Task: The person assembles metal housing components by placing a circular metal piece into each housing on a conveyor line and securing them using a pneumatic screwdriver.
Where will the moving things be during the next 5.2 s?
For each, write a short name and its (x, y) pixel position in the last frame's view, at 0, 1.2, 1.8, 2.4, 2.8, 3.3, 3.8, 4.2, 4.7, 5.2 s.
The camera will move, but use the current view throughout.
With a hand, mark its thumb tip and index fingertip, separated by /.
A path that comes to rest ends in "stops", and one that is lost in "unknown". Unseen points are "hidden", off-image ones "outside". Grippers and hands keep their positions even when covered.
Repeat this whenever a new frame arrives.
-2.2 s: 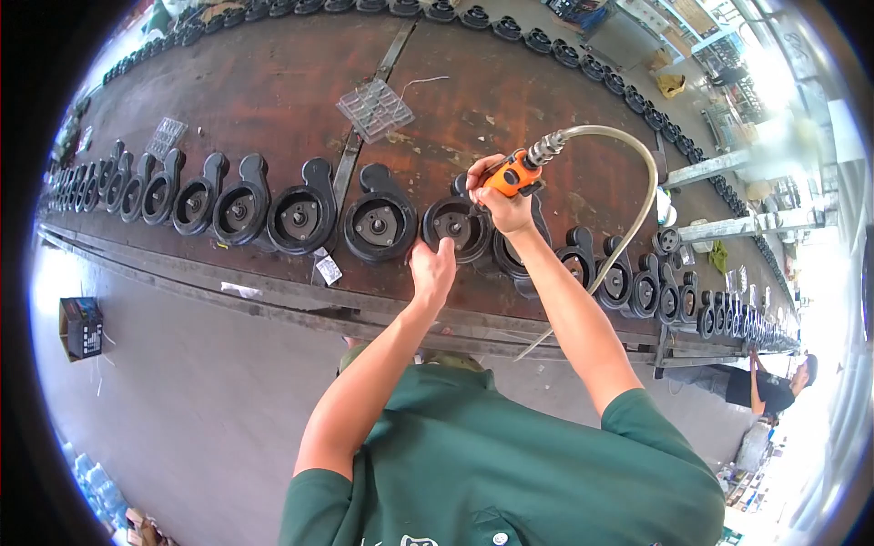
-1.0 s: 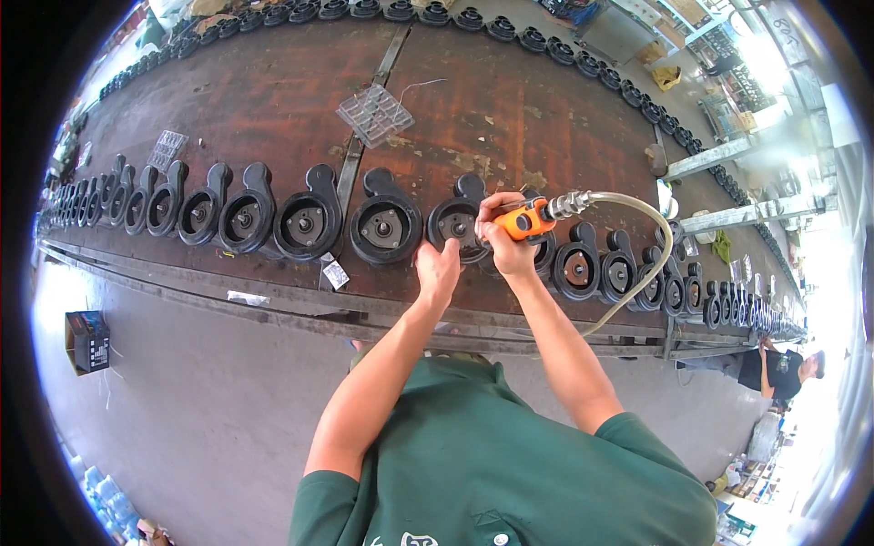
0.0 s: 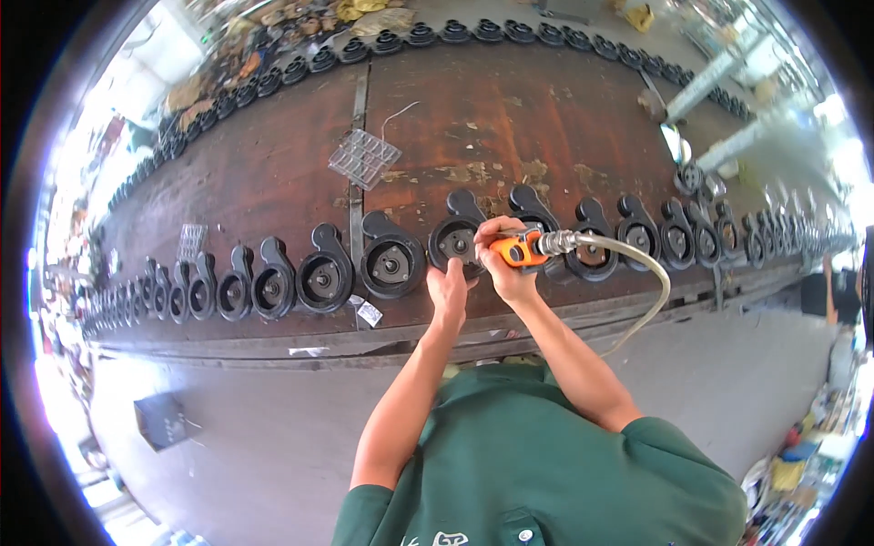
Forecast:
orange pneumatic screwdriver: (523, 248) (614, 226) (600, 197) (599, 194) (597, 194) (600, 194) (594, 193) (576, 188) (571, 184) (597, 212)
left hand: (455, 257)/(453, 251) (519, 258)/(518, 226) (520, 259)/(519, 235) stops
right hand: (482, 249)/(488, 231) (578, 215)/(586, 200) (563, 191)/(571, 178) (562, 189)/(568, 178) (561, 188)/(566, 178) (563, 189)/(568, 179) (556, 190)/(564, 178) (540, 191)/(548, 183) (537, 188)/(539, 180) (560, 213)/(565, 201)

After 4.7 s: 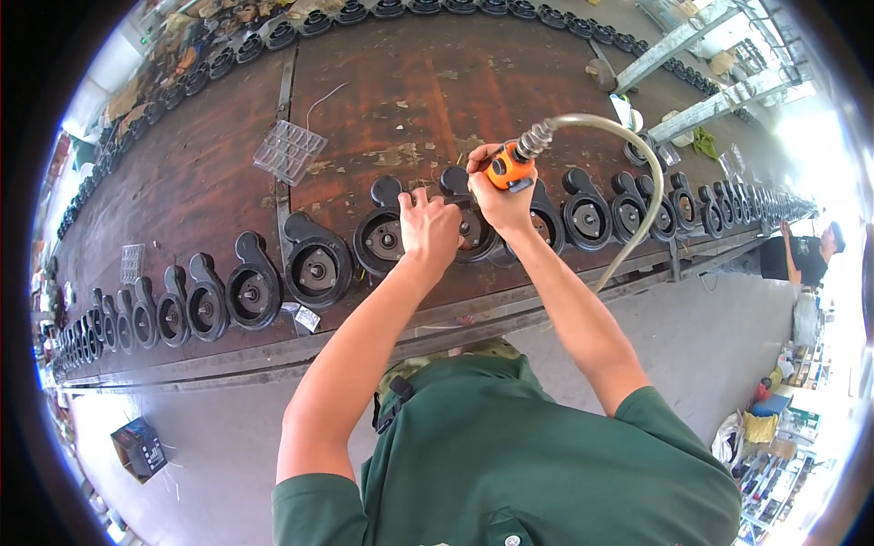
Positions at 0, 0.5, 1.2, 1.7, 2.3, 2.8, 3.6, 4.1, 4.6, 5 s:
orange pneumatic screwdriver: (511, 165) (541, 196) (531, 207) (523, 206) (504, 181) (497, 178) (475, 186) (471, 188) (531, 153) (530, 161)
left hand: (460, 242)/(447, 227) (456, 242)/(448, 223) (457, 241)/(450, 224) (464, 240)/(454, 220) (468, 270)/(438, 196) (467, 269)/(437, 198) stops
right hand: (471, 172)/(473, 163) (498, 199)/(504, 185) (488, 210)/(495, 193) (483, 214)/(489, 197) (460, 189)/(461, 173) (456, 187)/(456, 173) (439, 199)/(437, 190) (434, 199)/(431, 188) (490, 159)/(491, 145) (491, 164)/(493, 151)

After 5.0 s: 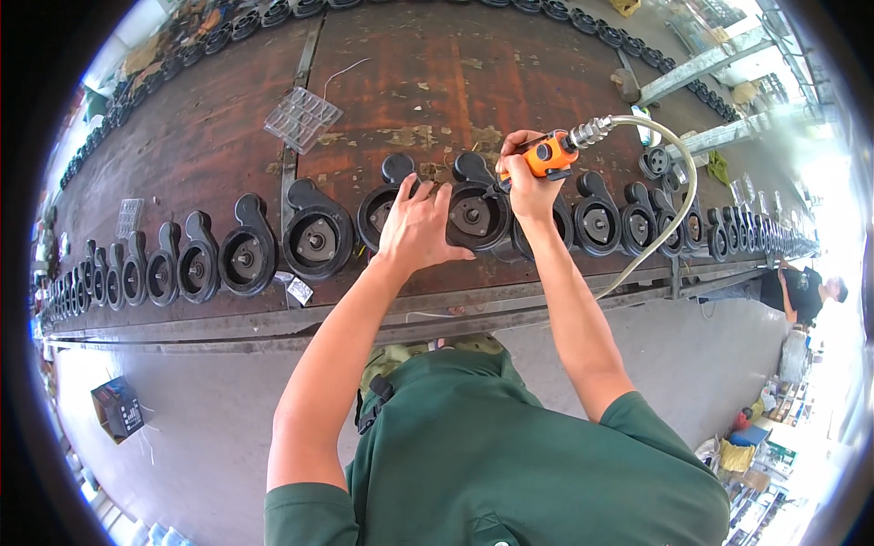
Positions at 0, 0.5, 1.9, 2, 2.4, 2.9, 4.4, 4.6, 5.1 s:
orange pneumatic screwdriver: (549, 156) (529, 159) (539, 215) (542, 211) (644, 264) (665, 247) (614, 212) (620, 201) (616, 199)
left hand: (470, 256)/(445, 187) (471, 257)/(445, 186) (467, 256)/(464, 204) (472, 256)/(469, 205) (472, 248)/(462, 201) (526, 239)/(524, 216) (516, 245)/(512, 227) stops
right hand: (509, 153)/(512, 140) (488, 167)/(491, 154) (494, 214)/(503, 200) (500, 209)/(506, 196) (602, 229)/(622, 212) (635, 237)/(645, 220) (579, 202)/(590, 188) (584, 190)/(595, 178) (577, 189)/(589, 177)

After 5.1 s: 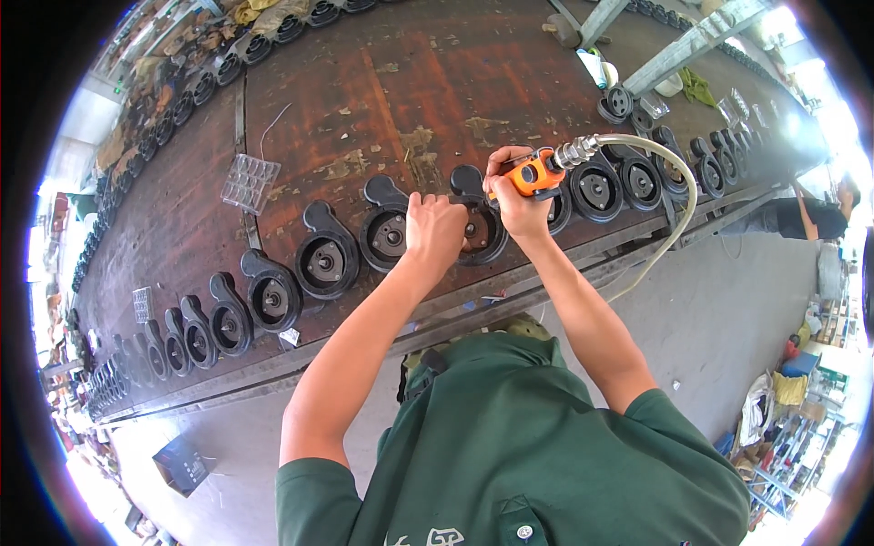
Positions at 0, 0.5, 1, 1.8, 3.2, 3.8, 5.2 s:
orange pneumatic screwdriver: (537, 173) (536, 170) (522, 175) (509, 155) (527, 173) (538, 195) (541, 174)
left hand: (462, 245)/(451, 228) (463, 244)/(451, 228) (463, 246)/(452, 228) (462, 240)/(452, 227) (456, 233)/(454, 225) (457, 236)/(456, 219) (484, 245)/(466, 240)
right hand: (488, 177)/(496, 159) (491, 172)/(497, 157) (480, 181)/(483, 167) (472, 169)/(471, 154) (481, 182)/(486, 167) (492, 204)/(495, 187) (495, 180)/(498, 160)

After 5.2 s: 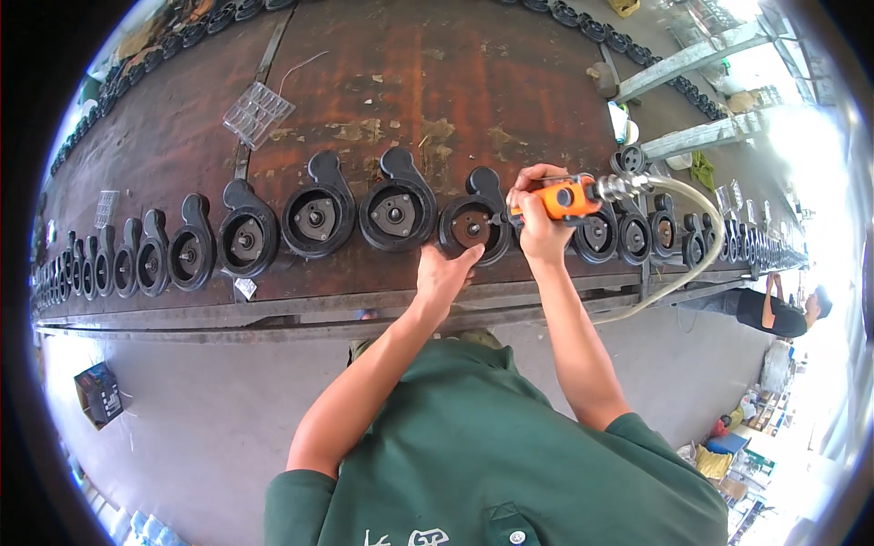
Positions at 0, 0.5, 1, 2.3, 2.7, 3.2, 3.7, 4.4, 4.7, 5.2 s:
orange pneumatic screwdriver: (567, 199) (562, 191) (557, 192) (527, 174) (513, 182) (502, 188) (556, 222) (556, 228) (559, 231) (559, 244)
left hand: (479, 251)/(460, 241) (476, 245)/(467, 234) (477, 244)/(466, 227) (478, 243)/(465, 226) (480, 242)/(463, 222) (481, 240)/(465, 222) (467, 237)/(462, 226) stops
right hand: (521, 191)/(531, 174) (520, 183)/(528, 171) (518, 184)/(525, 171) (483, 175)/(487, 159) (467, 189)/(473, 174) (458, 194)/(463, 179) (509, 216)/(517, 197) (510, 222)/(518, 203) (514, 227)/(521, 207) (517, 232)/(528, 212)

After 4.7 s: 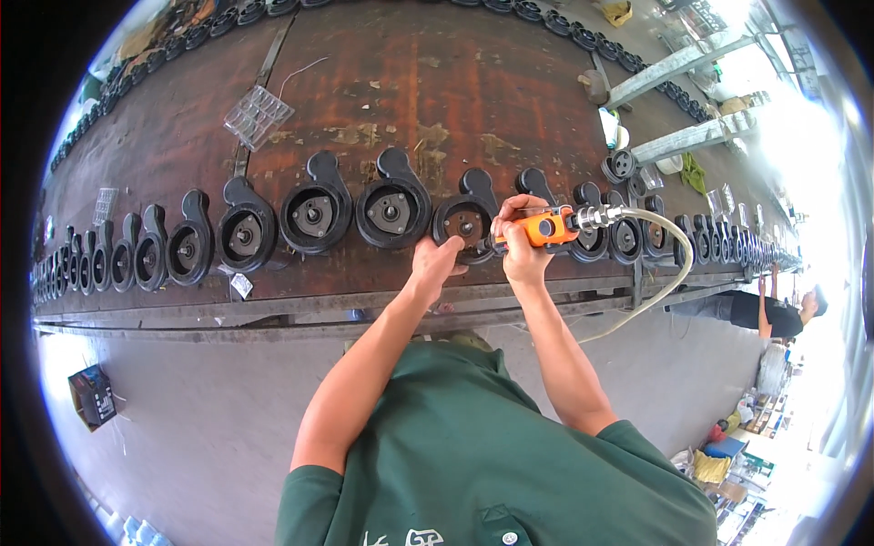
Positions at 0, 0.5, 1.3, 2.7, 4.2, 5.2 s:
orange pneumatic screwdriver: (549, 227) (550, 239) (531, 233) (499, 194) (636, 231) (604, 186)
left hand: (460, 241)/(455, 231) (459, 243)/(457, 233) (461, 243)/(460, 234) (438, 247)/(442, 237) (513, 242)/(522, 207) (513, 241)/(509, 218)
right hand: (505, 224)/(512, 204) (508, 227)/(519, 208) (490, 238)/(493, 220) (475, 210)/(476, 199) (605, 219)/(615, 208) (573, 178)/(581, 168)

